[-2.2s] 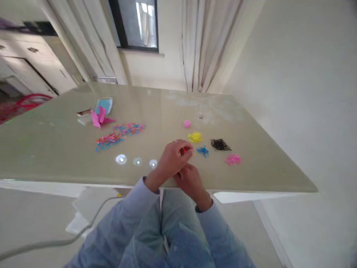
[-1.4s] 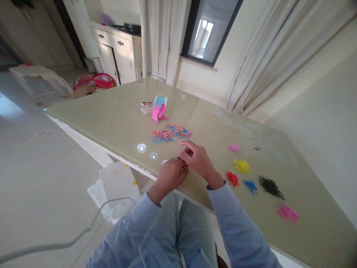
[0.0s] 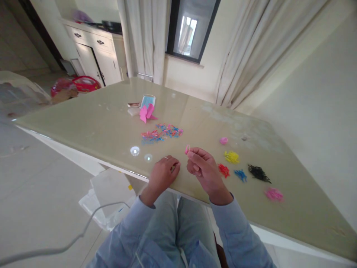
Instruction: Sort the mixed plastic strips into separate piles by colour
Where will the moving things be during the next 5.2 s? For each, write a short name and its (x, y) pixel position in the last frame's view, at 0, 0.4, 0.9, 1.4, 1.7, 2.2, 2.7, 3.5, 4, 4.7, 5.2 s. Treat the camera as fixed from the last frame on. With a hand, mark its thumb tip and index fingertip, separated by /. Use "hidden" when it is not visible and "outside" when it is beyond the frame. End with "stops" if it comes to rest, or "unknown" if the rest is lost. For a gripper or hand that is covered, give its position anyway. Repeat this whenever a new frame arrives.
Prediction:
pink plastic strip: (187, 150) (212, 158) (265, 186) (286, 201) (282, 199) hidden hidden hidden hidden hidden hidden
left hand: (178, 163)/(179, 166) (179, 163)/(178, 166) (179, 164)/(176, 164) (180, 163)/(176, 163) (180, 163)/(175, 164) (179, 162)/(174, 163) (179, 161)/(178, 163) (157, 136)/(158, 136) (158, 138)/(160, 139) (156, 137)/(157, 138) (156, 134)/(156, 136)
right hand: (189, 153)/(187, 154) (213, 161)/(208, 162) (267, 188)/(261, 188) (290, 203)/(283, 201) (286, 202)/(281, 199) (275, 201)/(270, 197) (214, 188)/(209, 188) (216, 184)/(213, 184) stops

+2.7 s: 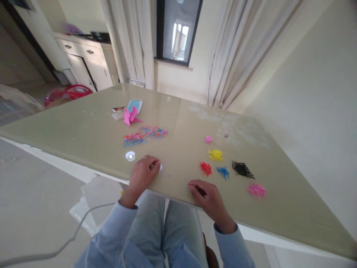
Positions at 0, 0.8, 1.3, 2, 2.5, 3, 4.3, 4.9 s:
red plastic strip: hidden hidden hidden hidden hidden (141, 134) (158, 143) (158, 142)
left hand: (159, 162)/(159, 164) (139, 138)/(141, 138) (139, 140)/(143, 141) (139, 139)/(141, 140) (138, 136)/(139, 138) (137, 137)/(141, 136) (155, 145)/(158, 145) (157, 143)/(158, 144)

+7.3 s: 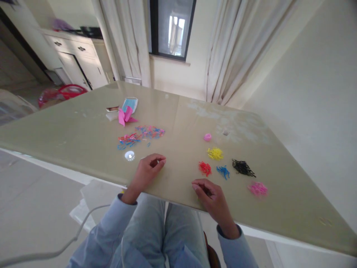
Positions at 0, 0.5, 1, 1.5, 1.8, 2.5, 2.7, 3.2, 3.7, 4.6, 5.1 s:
red plastic strip: hidden hidden hidden (161, 131) (161, 132) (183, 145) (203, 151) (227, 165) (213, 171) hidden hidden
left hand: (165, 160)/(165, 160) (163, 159)/(165, 160) (163, 160)/(165, 161) (163, 159)/(165, 160) (163, 159)/(165, 160) (162, 159)/(162, 159) (163, 159)/(161, 158) (164, 159)/(161, 157) (164, 159)/(161, 157) (159, 157)/(159, 156) (147, 146)/(148, 147)
right hand: (195, 185)/(191, 186) (164, 147)/(163, 143) (159, 136)/(158, 135) (161, 132)/(159, 134) (160, 131)/(160, 135) (185, 148)/(184, 145) (204, 154)/(202, 152) (228, 170)/(224, 169) (218, 172)/(217, 170) (211, 186)/(209, 184) (210, 187)/(208, 184)

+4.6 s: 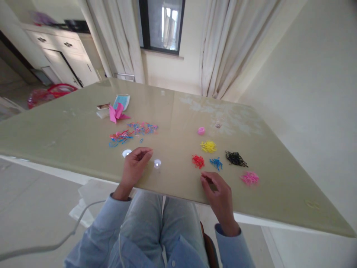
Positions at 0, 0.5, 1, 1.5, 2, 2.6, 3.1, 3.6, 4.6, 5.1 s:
blue plastic strip: (141, 140) (141, 142) (165, 153) (217, 174) (226, 164) (217, 161) hidden hidden hidden hidden
blue plastic strip: hidden hidden hidden hidden hidden hidden hidden hidden (125, 140) (131, 135)
left hand: (151, 152)/(152, 151) (140, 142)/(141, 143) (162, 152)/(162, 155) (218, 179)/(213, 184) (224, 166)/(224, 167) (215, 164)/(212, 164) (198, 152)/(199, 153) (150, 154)/(153, 155) stops
right hand: (204, 178)/(201, 176) (203, 178)/(201, 176) (202, 179)/(199, 177) (205, 180)/(200, 183) (203, 181)/(198, 180) (201, 184)/(196, 185) (203, 184)/(197, 183) (200, 181)/(197, 180) (126, 140)/(126, 143) (133, 135)/(131, 138)

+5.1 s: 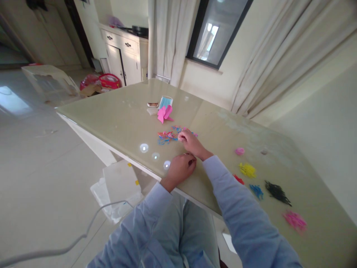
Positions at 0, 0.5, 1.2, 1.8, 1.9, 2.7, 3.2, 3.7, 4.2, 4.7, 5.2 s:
blue plastic strip: (179, 138) (238, 174) (266, 199) (262, 196) (262, 195) hidden hidden hidden hidden hidden hidden
blue plastic strip: hidden hidden hidden hidden hidden hidden hidden (157, 143) (188, 154) (248, 179) (280, 201)
left hand: (194, 162)/(196, 163) (195, 163)/(195, 163) (195, 163)/(192, 163) (195, 163)/(192, 163) (195, 163)/(192, 163) (193, 154)/(190, 154) (158, 144)/(157, 140) (157, 141)/(157, 143) (187, 157)/(185, 157) (247, 182)/(244, 182) (284, 204)/(275, 199)
right hand: (181, 139)/(179, 141) (240, 174)/(232, 177) (272, 201)/(270, 200) (267, 198)/(261, 193) (267, 199)/(263, 193) (257, 209)/(252, 207) stops

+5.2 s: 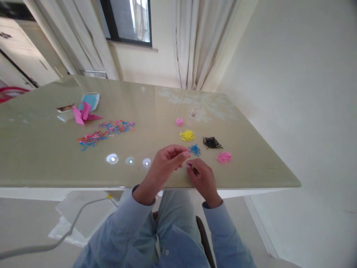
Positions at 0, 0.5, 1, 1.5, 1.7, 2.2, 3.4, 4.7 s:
blue plastic strip: (190, 151) (199, 149) hidden hidden hidden hidden hidden hidden
blue plastic strip: hidden hidden hidden hidden hidden hidden (100, 146) (196, 150)
left hand: (190, 153)/(189, 151) (198, 148)/(200, 148) (186, 147)/(188, 145) (135, 160)/(138, 159) (129, 163)/(133, 163) (133, 170)/(136, 170) (132, 168)/(135, 170) (133, 166)/(135, 165)
right hand: (190, 166)/(185, 166) (193, 167)/(190, 169) (194, 165)/(190, 165) (190, 165)/(188, 165) (181, 163)/(181, 162) (89, 150)/(84, 145) (100, 147)/(107, 149) (197, 151)/(199, 147)

